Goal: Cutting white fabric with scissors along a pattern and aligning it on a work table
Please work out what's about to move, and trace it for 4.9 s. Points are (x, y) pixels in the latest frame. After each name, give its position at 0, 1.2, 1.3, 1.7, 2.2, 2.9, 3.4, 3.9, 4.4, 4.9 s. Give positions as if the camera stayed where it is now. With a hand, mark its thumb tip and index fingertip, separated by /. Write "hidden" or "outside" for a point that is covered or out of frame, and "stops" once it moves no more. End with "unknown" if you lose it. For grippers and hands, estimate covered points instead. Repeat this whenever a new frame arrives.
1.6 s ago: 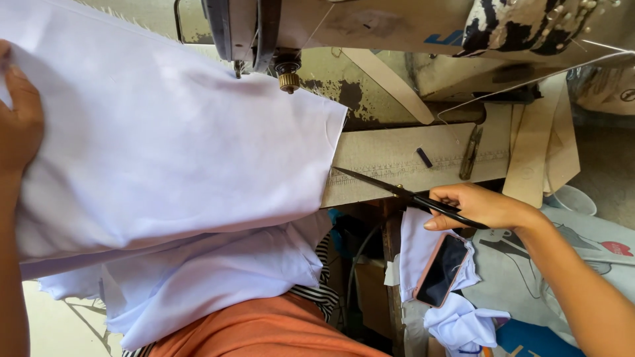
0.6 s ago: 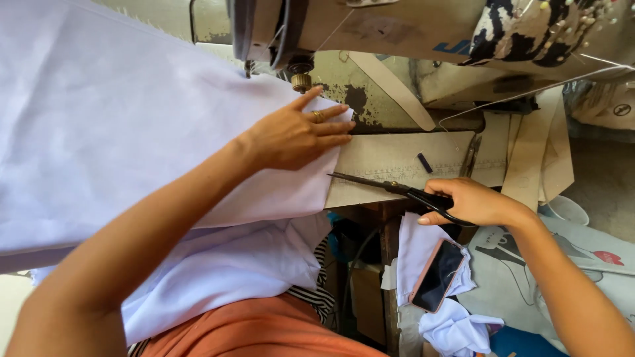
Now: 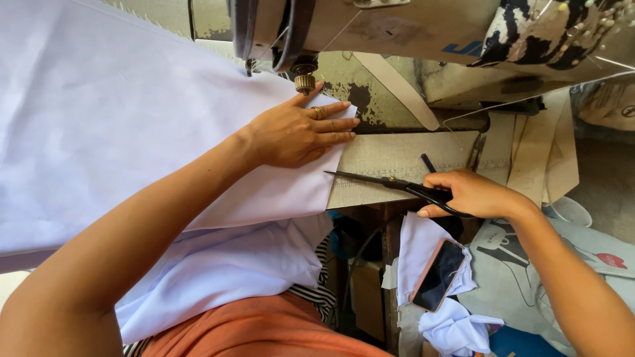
black tailor's scissors: (394, 183) (386, 182) (386, 182) (378, 181) (377, 182) (368, 185) (358, 185) (348, 182) (342, 181) (331, 179)
folded white fabric with pattern lines: (151, 134) (141, 132) (139, 130) (135, 125) (115, 133) (100, 135) (99, 131) (103, 133) (100, 135) (96, 135)
left hand: (327, 147)/(353, 135) (326, 145)/(351, 134) (325, 142)/(352, 133) (313, 129)/(341, 120) (305, 224)/(318, 205) (301, 233)/(316, 212) (300, 235)/(316, 212) (302, 235)/(312, 219) (302, 235)/(311, 222) (300, 237)/(307, 223)
right hand: (424, 218)/(438, 205) (418, 210)/(430, 202) (416, 210)/(430, 203) (409, 214)/(418, 204) (406, 212)/(420, 206) (395, 219)/(410, 212) (381, 221)/(393, 211) (374, 221)/(387, 209) (369, 215)/(381, 206) (356, 215)/(368, 205)

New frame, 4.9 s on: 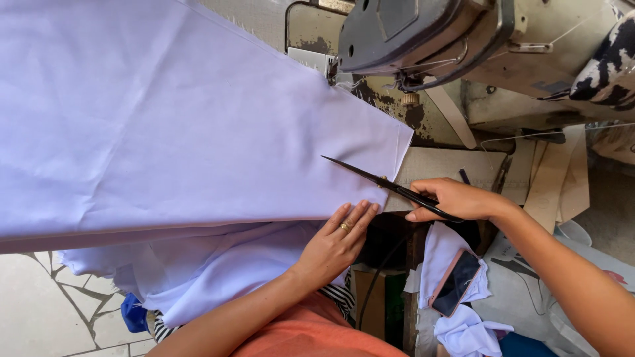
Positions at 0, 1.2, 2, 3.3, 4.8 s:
black tailor's scissors: (385, 183) (366, 175) (348, 163) (318, 141) (278, 118)
folded white fabric with pattern lines: (179, 124) (171, 127) (168, 129) (153, 124) (136, 120)
right hand: (409, 218)/(419, 210) (390, 213)/(403, 207) (371, 202)/(390, 192) (342, 180)/(360, 174) (303, 157)/(322, 149)

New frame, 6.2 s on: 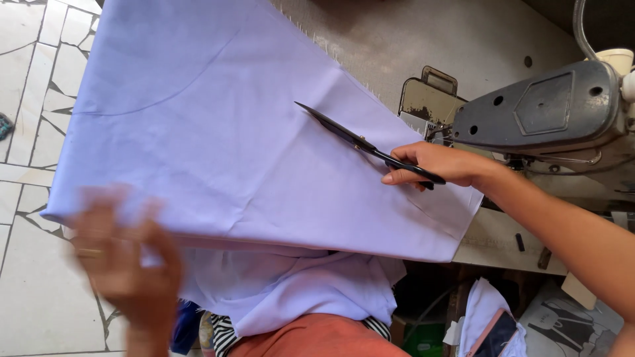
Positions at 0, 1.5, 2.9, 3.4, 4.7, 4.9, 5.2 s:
black tailor's scissors: (364, 145) (359, 141) (358, 130) (378, 137) (355, 83) (349, 81) (350, 75)
left hand: (133, 208)/(128, 219) (110, 207)/(61, 179) (111, 206)/(61, 178) (107, 212)/(59, 185) (343, 193)/(338, 157) stops
right hand: (384, 183)/(402, 179) (383, 179)/(394, 176) (388, 173)/(401, 164) (410, 177)/(438, 169) (404, 94)/(412, 73) (396, 88)/(402, 70) (402, 76)/(402, 64)

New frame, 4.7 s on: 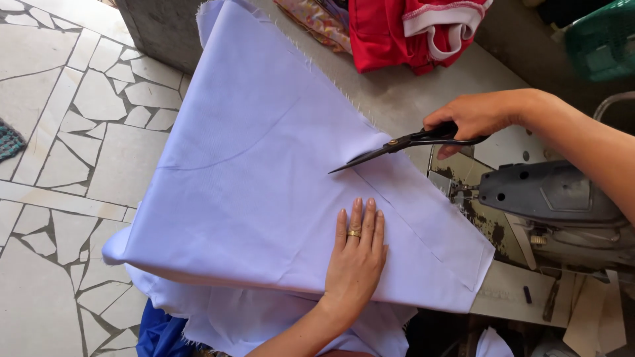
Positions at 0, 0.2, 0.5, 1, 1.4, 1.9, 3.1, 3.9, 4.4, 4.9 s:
black tailor's scissors: (395, 145) (389, 142) (389, 137) (389, 132) (385, 139) (381, 141) (373, 152) (364, 162) (353, 170) (342, 171)
right hand: (441, 160)/(448, 143) (433, 154)/(438, 139) (438, 143)/(438, 134) (447, 122)/(443, 123) (430, 145)/(432, 134) (428, 139)/(431, 137) (423, 149)/(421, 151) (404, 173)/(414, 157) (395, 175)/(398, 169) (382, 180)/(377, 168)

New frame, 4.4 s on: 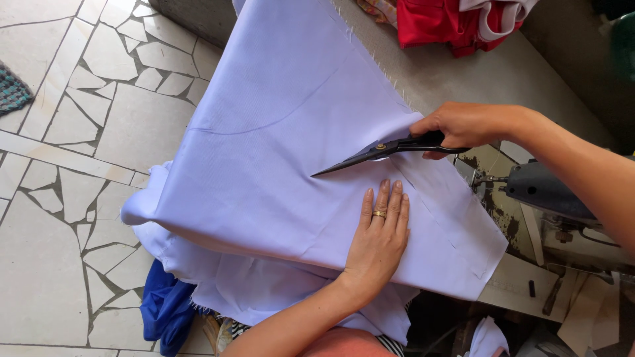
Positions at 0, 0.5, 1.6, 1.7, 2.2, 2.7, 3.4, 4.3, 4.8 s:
black tailor's scissors: (383, 150) (372, 150) (361, 153) (354, 157) (351, 161) (349, 155) (387, 140) (403, 151) (401, 153)
folded white fabric with pattern lines: (313, 162) hidden (313, 164) (312, 164) (313, 163) (322, 160) (338, 159) (356, 175) (352, 167)
right hand: (427, 158)/(432, 152) (414, 163)/(409, 150) (406, 162)/(403, 151) (401, 167)/(398, 155) (397, 171)/(398, 161) (402, 161)/(400, 151) (453, 132)/(444, 137) (448, 166)/(458, 159) (446, 172)/(456, 159)

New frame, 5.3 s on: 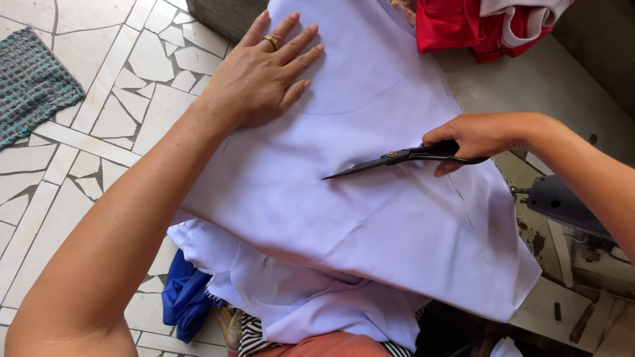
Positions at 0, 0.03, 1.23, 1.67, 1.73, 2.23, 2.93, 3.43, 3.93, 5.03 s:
black tailor's scissors: (395, 157) (395, 158) (385, 171) (371, 180) (371, 182) (351, 184) (324, 189) (315, 188) (303, 185) (468, 260)
folded white fabric with pattern lines: (357, 167) (357, 167) (351, 164) (349, 163) (350, 164) (350, 164) (350, 166) (350, 166) (352, 166) (390, 176)
left hand: (308, 85)/(323, 46) (309, 85)/(323, 46) (309, 85)/(321, 47) (309, 83)/(321, 46) (309, 83)/(321, 46) (309, 83)/(320, 46) (308, 84)/(320, 47) (308, 83)/(320, 46) (308, 82)/(320, 46) (349, 138)/(367, 106)
right hand: (437, 177)/(454, 158) (437, 177)/(455, 159) (424, 194)/(441, 182) (407, 209)/(431, 198) (406, 212)/(432, 198) (388, 217)/(414, 202) (354, 230)/(385, 216) (345, 232)/(374, 222) (331, 229)/(361, 216) (463, 290)/(489, 274)

